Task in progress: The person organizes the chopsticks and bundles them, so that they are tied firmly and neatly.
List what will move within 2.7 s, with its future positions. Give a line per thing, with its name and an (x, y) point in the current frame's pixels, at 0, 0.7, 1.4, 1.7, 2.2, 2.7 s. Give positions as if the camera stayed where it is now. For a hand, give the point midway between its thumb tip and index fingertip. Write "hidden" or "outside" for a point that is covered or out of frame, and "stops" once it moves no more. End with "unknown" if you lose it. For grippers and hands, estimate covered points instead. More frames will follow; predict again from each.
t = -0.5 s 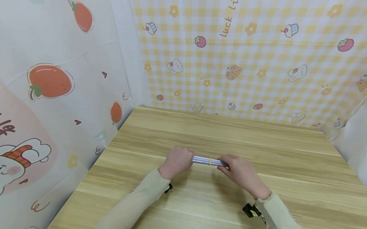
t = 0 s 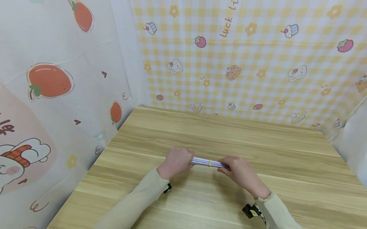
left hand: (189, 162) (195, 166) (194, 165) (193, 165) (192, 169) (191, 170)

